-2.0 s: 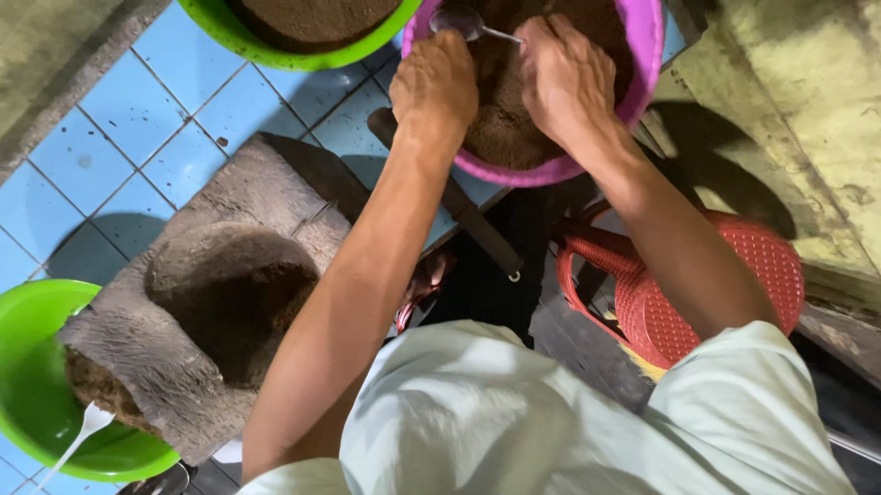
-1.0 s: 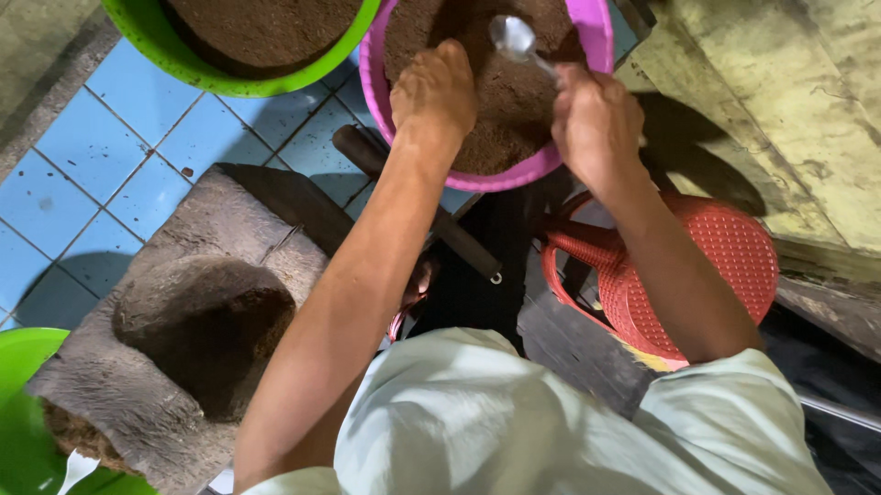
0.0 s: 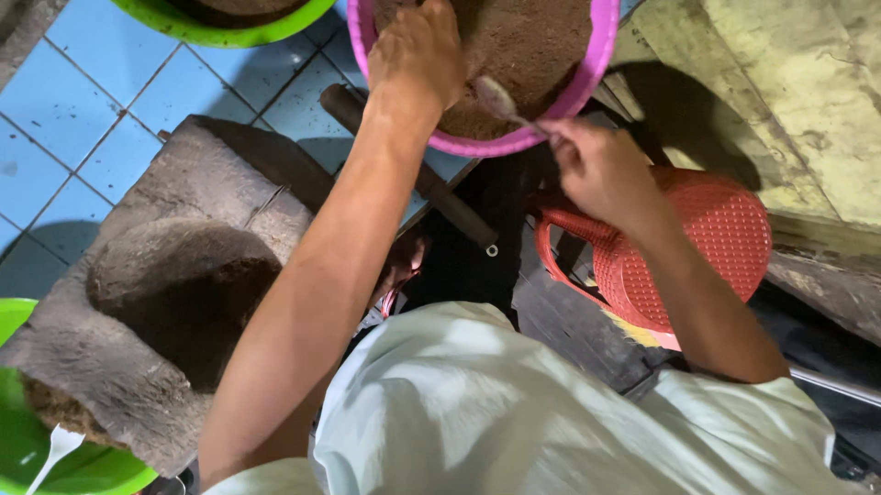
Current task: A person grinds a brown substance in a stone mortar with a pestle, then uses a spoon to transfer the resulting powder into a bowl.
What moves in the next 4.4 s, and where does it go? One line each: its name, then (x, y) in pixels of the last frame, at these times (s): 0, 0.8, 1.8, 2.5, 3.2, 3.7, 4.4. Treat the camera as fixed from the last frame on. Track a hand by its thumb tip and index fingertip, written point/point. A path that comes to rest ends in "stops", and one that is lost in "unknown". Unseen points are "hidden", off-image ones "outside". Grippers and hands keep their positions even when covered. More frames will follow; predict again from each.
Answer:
metal spoon: (515, 117) (468, 125) (586, 40) (465, 23) (555, 55) (494, 79) (199, 356)
left hand: (438, 49)/(429, 10) (419, 40)/(416, 30) (439, 61)/(452, 52) (398, 19)/(400, 16) (402, 36)/(409, 18) (298, 104)/(295, 96) (14, 403)/(29, 372)
right hand: (570, 149)/(540, 131) (514, 154)/(496, 134) (664, 48)/(642, 48) (522, 84)/(490, 49) (582, 81)/(573, 78) (545, 112)/(543, 99) (217, 345)/(255, 340)

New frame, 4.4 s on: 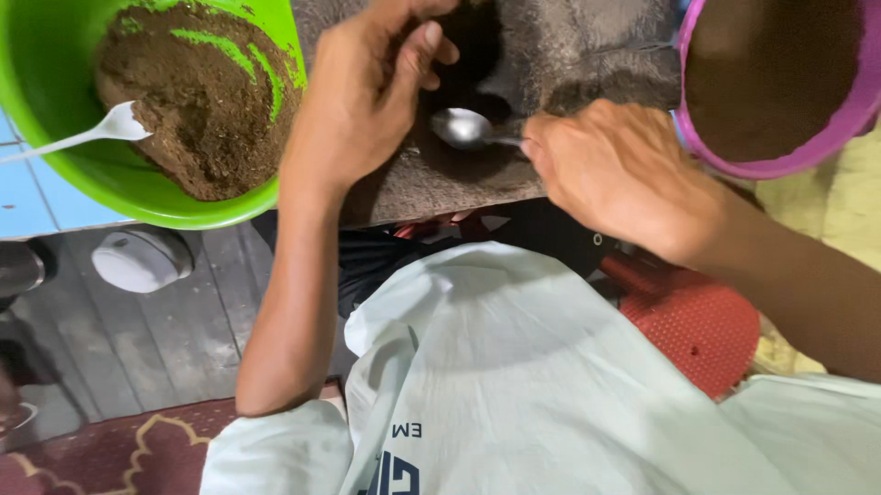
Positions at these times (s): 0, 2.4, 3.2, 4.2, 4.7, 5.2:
metal spoon: (490, 136) (772, 104) (824, 109) (831, 97) (827, 48) (504, 136)
right hand: (539, 137)/(562, 159) (872, 124)/(843, 123) (848, 156)/(838, 143) (840, 154)/(831, 140) outside/(865, 94) (557, 132)/(571, 153)

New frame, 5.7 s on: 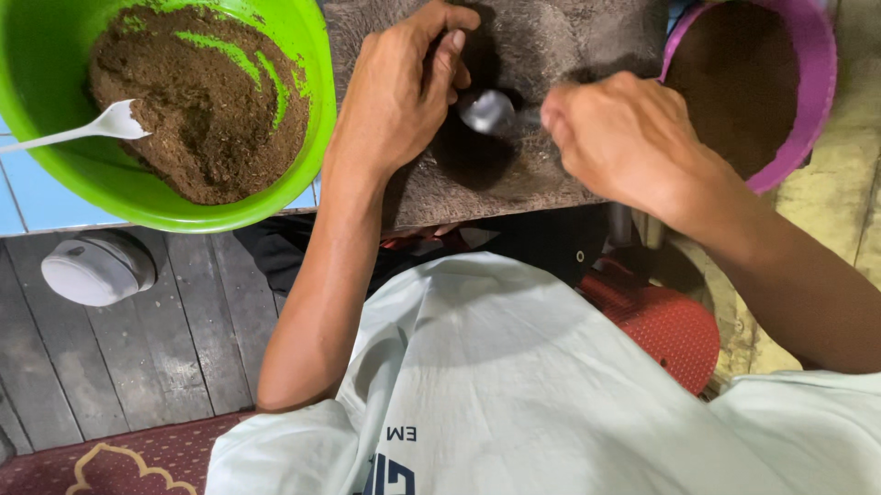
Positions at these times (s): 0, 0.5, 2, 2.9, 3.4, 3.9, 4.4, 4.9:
metal spoon: (512, 117) hidden (537, 153) (701, 130) (790, 126) (799, 169) (832, 140) (540, 143)
left hand: (455, 37)/(478, 29) (459, 37)/(481, 30) (465, 125)/(478, 120) unknown
right hand: (571, 129)/(562, 154) (579, 84)/(549, 68) (594, 136)/(568, 144) (776, 139)/(750, 135) (806, 161)/(794, 155) (805, 212)/(801, 197) (863, 188)/(848, 175) (606, 145)/(592, 157)

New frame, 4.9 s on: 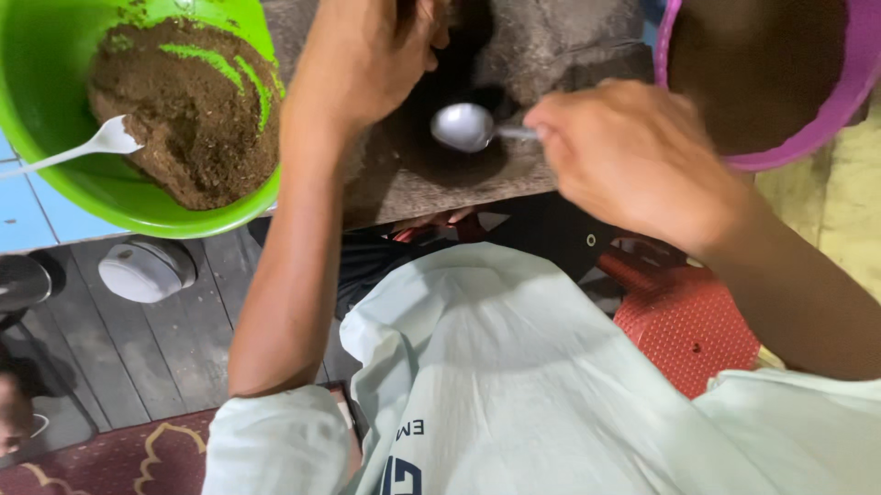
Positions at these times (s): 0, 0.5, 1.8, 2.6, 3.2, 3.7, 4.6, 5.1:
metal spoon: (493, 131) (479, 76) (520, 71) (462, 119) (468, 121) (475, 119) (488, 115) (497, 144)
left hand: (424, 6)/(437, 30) outside/(411, 40) (414, 6)/(415, 47) outside/(412, 60) outside/(409, 31) outside/(406, 36) (440, 103)/(451, 113) (443, 121)/(439, 88)
right hand: (562, 127)/(553, 140) (523, 76)/(521, 68) (551, 79)/(591, 87) (515, 110)/(518, 122) (519, 135)/(512, 151) (509, 81)/(515, 78) (544, 117)/(526, 114) (546, 126)/(533, 133)

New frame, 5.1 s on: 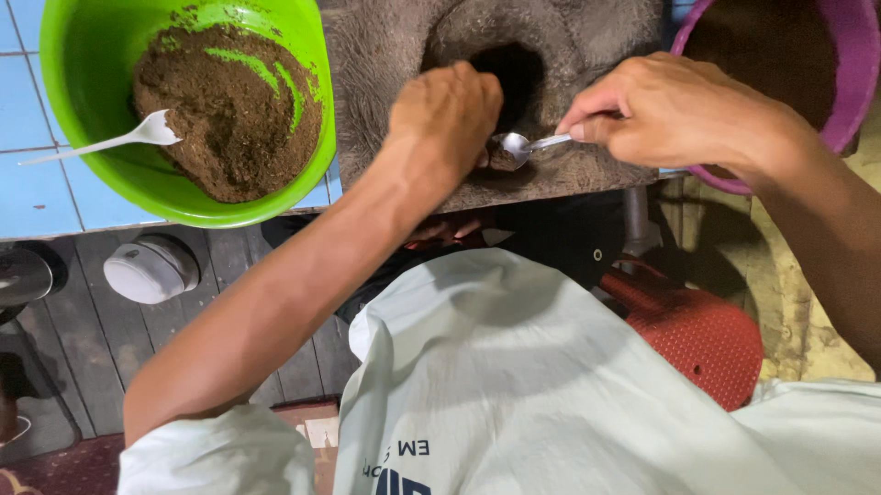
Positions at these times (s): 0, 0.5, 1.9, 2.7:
metal spoon: (531, 144) (631, 114) (684, 92) (495, 154)
left hand: (475, 126)/(473, 95) (546, 15)/outside unknown
right hand: (580, 128)/(565, 136) (702, 118)/(679, 119) (757, 122)/(732, 110) (524, 147)/(549, 177)

